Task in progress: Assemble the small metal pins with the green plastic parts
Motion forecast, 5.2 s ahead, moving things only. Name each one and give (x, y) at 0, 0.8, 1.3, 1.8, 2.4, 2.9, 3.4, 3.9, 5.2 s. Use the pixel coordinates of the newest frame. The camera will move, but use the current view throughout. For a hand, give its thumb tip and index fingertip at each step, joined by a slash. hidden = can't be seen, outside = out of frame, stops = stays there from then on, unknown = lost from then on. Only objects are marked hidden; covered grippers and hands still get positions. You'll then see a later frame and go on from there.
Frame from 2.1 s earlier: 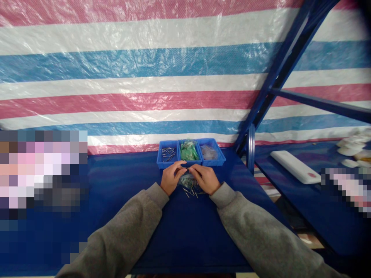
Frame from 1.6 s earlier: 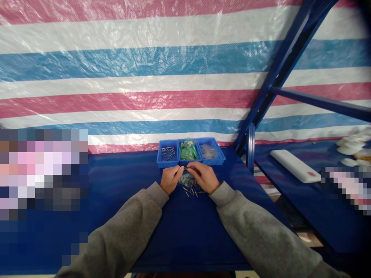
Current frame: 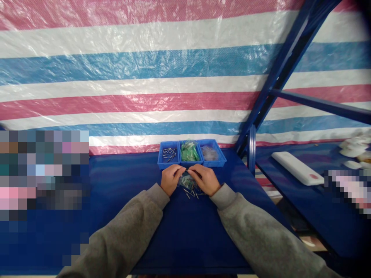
left hand: (185, 169)/(185, 174) (184, 170)/(186, 167) (186, 171)/(187, 172) (184, 170)/(189, 169) (183, 169)/(186, 166) (186, 171)/(186, 175) (183, 169)/(180, 183) (181, 168)/(182, 179) (170, 159)/(167, 153)
right hand: (190, 173)/(188, 174) (195, 168)/(192, 170) (195, 168)/(192, 170) (195, 168)/(193, 170) (190, 173)/(187, 172) (193, 170)/(191, 174) (191, 173)/(188, 173) (212, 162)/(210, 160) (190, 174)/(189, 173)

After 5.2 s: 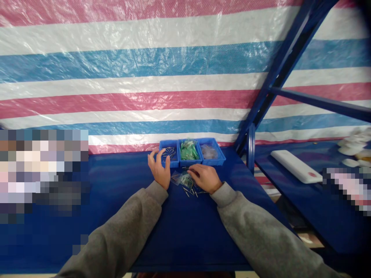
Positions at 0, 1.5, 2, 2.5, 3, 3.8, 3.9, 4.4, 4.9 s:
left hand: (169, 157)/(166, 151) (181, 167)/(184, 170) (180, 167)/(183, 170) (179, 166)/(182, 165) (185, 169)/(187, 168) (184, 168)/(185, 169) (183, 167)/(184, 168) (184, 168)/(184, 168) (182, 168)/(181, 169)
right hand: (189, 172)/(189, 171) (196, 171)/(196, 171) (193, 169)/(192, 169) (192, 166)/(190, 167) (190, 168)/(190, 170) (192, 167)/(189, 167) stops

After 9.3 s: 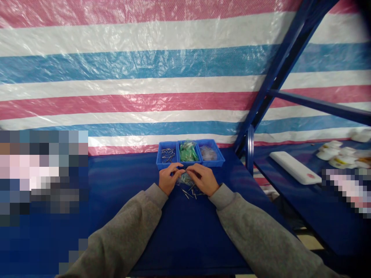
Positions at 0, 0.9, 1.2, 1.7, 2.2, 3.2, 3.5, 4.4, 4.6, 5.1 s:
small metal pin: (185, 170) (186, 169) (186, 168) (186, 168) (186, 167) (186, 167) (185, 166) (183, 168) (180, 166) (176, 164)
left hand: (184, 171)/(183, 167) (180, 168)/(180, 171) (182, 170)/(184, 168) (180, 168)/(185, 164) (183, 169)/(183, 164) (182, 169)/(182, 166) (180, 168)/(184, 167) (181, 168)/(181, 168) (179, 168)/(178, 172) (177, 165)/(178, 164)

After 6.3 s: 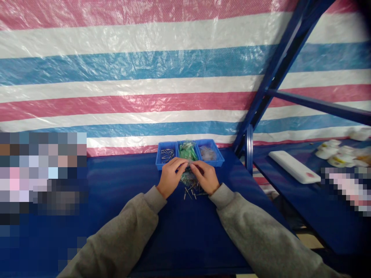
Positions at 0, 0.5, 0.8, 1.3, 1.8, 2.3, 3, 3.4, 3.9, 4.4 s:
left hand: (186, 166)/(189, 164) (184, 169)/(185, 168) stops
right hand: (193, 167)/(189, 167) (192, 167)/(191, 169) (190, 169)/(189, 171) (188, 173)/(187, 173) (188, 172)/(188, 173) (189, 170)/(190, 170) (191, 167)/(190, 169) (190, 169)/(189, 171) (188, 171)/(188, 173) (188, 172)/(188, 172)

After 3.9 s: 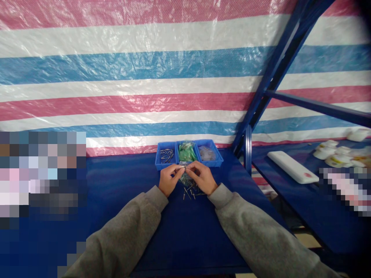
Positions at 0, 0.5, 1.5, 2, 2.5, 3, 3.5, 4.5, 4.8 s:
left hand: (183, 172)/(185, 171) (183, 171)/(183, 170) (185, 172)/(185, 172) (184, 170)/(185, 172) (184, 171)/(185, 172) (185, 172)/(186, 173) (184, 171)/(182, 164) (183, 170)/(181, 165) (180, 169)/(178, 165)
right hand: (187, 171)/(187, 173) (187, 172)/(187, 172) (188, 169)/(190, 171) (189, 169)/(189, 172) (188, 169)/(187, 171) (189, 170)/(191, 173) (190, 170)/(189, 169) (190, 169)/(192, 166) (192, 169)/(186, 169)

